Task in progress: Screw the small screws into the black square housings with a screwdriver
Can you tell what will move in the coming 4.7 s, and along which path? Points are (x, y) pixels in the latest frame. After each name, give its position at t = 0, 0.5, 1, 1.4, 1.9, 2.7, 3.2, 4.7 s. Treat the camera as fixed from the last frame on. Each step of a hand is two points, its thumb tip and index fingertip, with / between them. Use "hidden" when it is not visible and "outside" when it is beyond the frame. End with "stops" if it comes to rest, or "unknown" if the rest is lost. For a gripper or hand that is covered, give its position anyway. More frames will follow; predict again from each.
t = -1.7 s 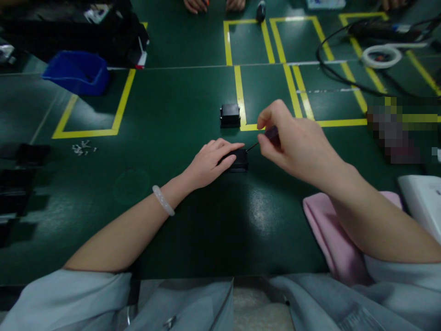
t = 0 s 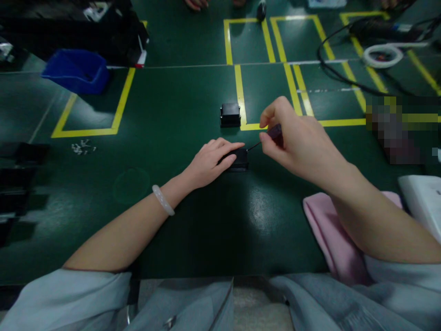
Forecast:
right hand: (263, 138)/(260, 123) (264, 132)/(261, 123) (262, 137)/(256, 122) (256, 139)/(258, 133) (255, 139)/(259, 132) (261, 133)/(260, 127) (260, 134)/(260, 126) (257, 133)/(262, 131)

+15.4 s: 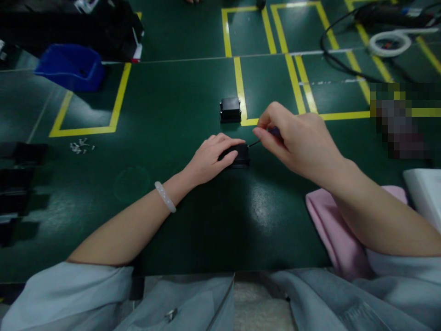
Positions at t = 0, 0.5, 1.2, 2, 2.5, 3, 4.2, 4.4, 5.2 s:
right hand: (257, 132)/(257, 127) (261, 131)/(256, 117) (260, 130)/(256, 119) (257, 132)/(259, 125) (260, 128)/(258, 122) (262, 126)/(259, 118) (258, 120)/(256, 116) (257, 122)/(256, 119) (255, 127)/(257, 122)

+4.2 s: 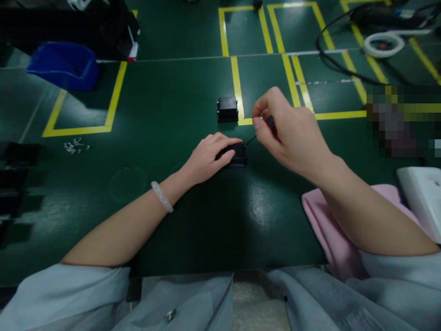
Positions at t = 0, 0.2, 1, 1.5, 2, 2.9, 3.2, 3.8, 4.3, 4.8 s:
right hand: (254, 120)/(252, 116) (253, 122)/(252, 119) (251, 127)/(253, 122) (252, 127)/(254, 123) (253, 127)/(254, 124) (255, 125)/(252, 123) (250, 130)/(252, 128) (257, 123)/(251, 114) (259, 123)/(253, 120) (253, 128)/(252, 124)

